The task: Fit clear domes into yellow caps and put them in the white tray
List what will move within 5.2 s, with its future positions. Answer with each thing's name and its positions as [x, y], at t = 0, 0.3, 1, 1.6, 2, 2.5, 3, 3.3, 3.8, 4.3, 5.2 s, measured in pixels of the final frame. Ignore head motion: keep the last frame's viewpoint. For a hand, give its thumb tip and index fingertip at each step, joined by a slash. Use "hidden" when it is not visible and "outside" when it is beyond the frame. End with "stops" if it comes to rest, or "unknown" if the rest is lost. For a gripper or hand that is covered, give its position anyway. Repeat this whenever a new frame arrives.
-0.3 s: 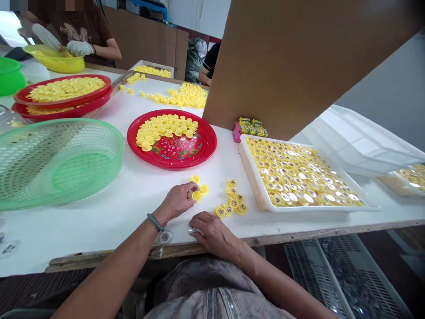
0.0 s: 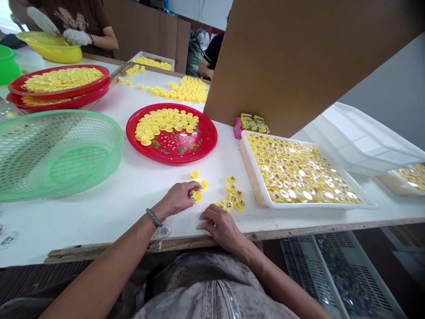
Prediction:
yellow cap: [197, 196] [197, 196] [197, 196] [197, 196] [197, 196] [203, 195] [202, 198] [203, 198] [202, 202] [214, 200] [216, 200]
clear dome: [201, 225] [206, 208] [202, 193] [200, 191] [210, 198] [208, 197] [203, 199] [204, 199] [203, 202] [215, 199] [217, 199]
left hand: [192, 199]/[202, 189] [199, 197]/[203, 192] [202, 193]/[201, 190] [198, 188]/[197, 189] [192, 197]/[195, 195] [195, 197]/[201, 190] [199, 197]/[200, 190] [201, 197]/[201, 188] [203, 198]/[200, 192] [197, 182]/[194, 180] [190, 176]/[190, 176]
right hand: [205, 224]/[201, 222] [208, 208]/[211, 210] [205, 191]/[206, 192] [201, 193]/[198, 183] [207, 204]/[208, 195] [207, 201]/[206, 195] [205, 202]/[200, 197] [206, 203]/[200, 199] [203, 209]/[202, 202] [213, 201]/[213, 198] [191, 216]/[186, 219]

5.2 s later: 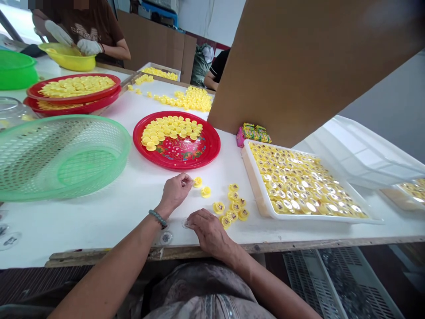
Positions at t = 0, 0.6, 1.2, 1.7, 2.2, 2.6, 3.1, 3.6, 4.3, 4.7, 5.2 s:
yellow cap: [206, 192] [206, 192] [206, 192] [206, 192] [206, 191] [206, 194] [204, 200] [204, 201] [216, 189] stops
yellow cap: [197, 182] [197, 182] [197, 182] [197, 182] [197, 182] [197, 182] [197, 182] [197, 182] [196, 181] [189, 185] [192, 188]
clear dome: [189, 224] [212, 201] [209, 197] [205, 199] [213, 189] [206, 194] [204, 199] [205, 200] [216, 188] stops
left hand: [193, 183]/[193, 183] [211, 200]/[211, 199] [209, 195]/[205, 196] [206, 194]/[203, 198] [202, 194]/[203, 189] [202, 194]/[203, 195] [207, 194]/[203, 194] [209, 194]/[200, 195] [196, 188]/[190, 187] [192, 187]/[193, 178] [196, 193]/[196, 184]
right hand: [193, 224]/[188, 226] [218, 197]/[217, 200] [213, 195]/[212, 197] [208, 200]/[203, 187] [211, 194]/[207, 185] [207, 200]/[204, 192] [205, 206]/[206, 198] [205, 205]/[203, 197] [215, 192]/[215, 189] [197, 190]/[188, 182] [193, 226]/[185, 226]

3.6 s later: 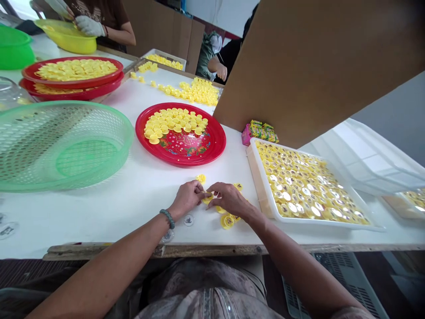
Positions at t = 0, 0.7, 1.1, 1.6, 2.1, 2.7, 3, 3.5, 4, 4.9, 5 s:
yellow cap: [207, 199] [219, 187] stops
yellow cap: [201, 178] [200, 179] [193, 182] [195, 186] [199, 186] [199, 186] [199, 186] [197, 185] [200, 185] [201, 188] [199, 190]
clear dome: [207, 198] [219, 186] stops
clear dome: [189, 220] [189, 220] [189, 220] [190, 222] [209, 195] [206, 192] [202, 184] [200, 183] [199, 185] [197, 188] [193, 189]
left hand: [213, 193]/[203, 193] [199, 186]/[194, 184] [195, 184]/[197, 175] [199, 191]/[200, 181] [208, 196]/[209, 195] [207, 192]/[204, 192] [202, 185]/[200, 187] [191, 188]/[195, 183] [193, 185]/[200, 184] [200, 188]/[195, 185] [202, 188]/[195, 186]
right hand: [208, 203]/[206, 195] [218, 190]/[219, 187] [201, 187]/[191, 179] [195, 225]/[187, 224] [212, 198]/[210, 200] [209, 193]/[207, 192] [206, 190]/[200, 180] [203, 187]/[199, 179] [201, 188]/[197, 185] [199, 192]/[199, 186] [199, 192]/[198, 187]

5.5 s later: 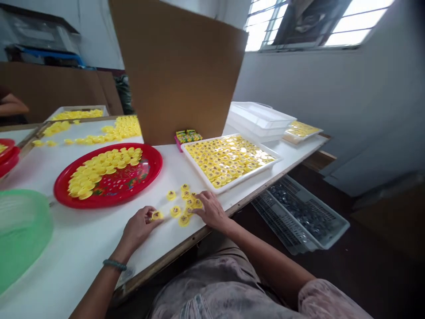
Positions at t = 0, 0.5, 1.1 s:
yellow cap: [157, 215] [179, 224] hidden
clear dome: [157, 214] [173, 222] hidden
left hand: [162, 219]/[155, 213] [181, 224]/[177, 217] [179, 226]/[181, 216]
right hand: [192, 210]/[193, 199] [189, 230]/[192, 213] [185, 232]/[185, 217]

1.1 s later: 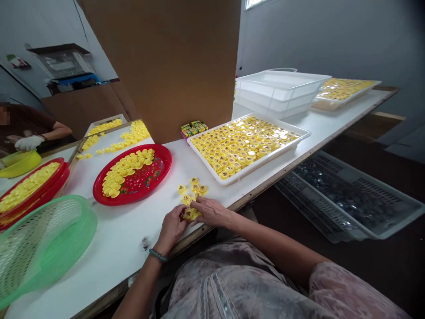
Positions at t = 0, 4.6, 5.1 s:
right hand: [194, 223]/[193, 209] [265, 118]/[261, 113] [258, 112]/[255, 109]

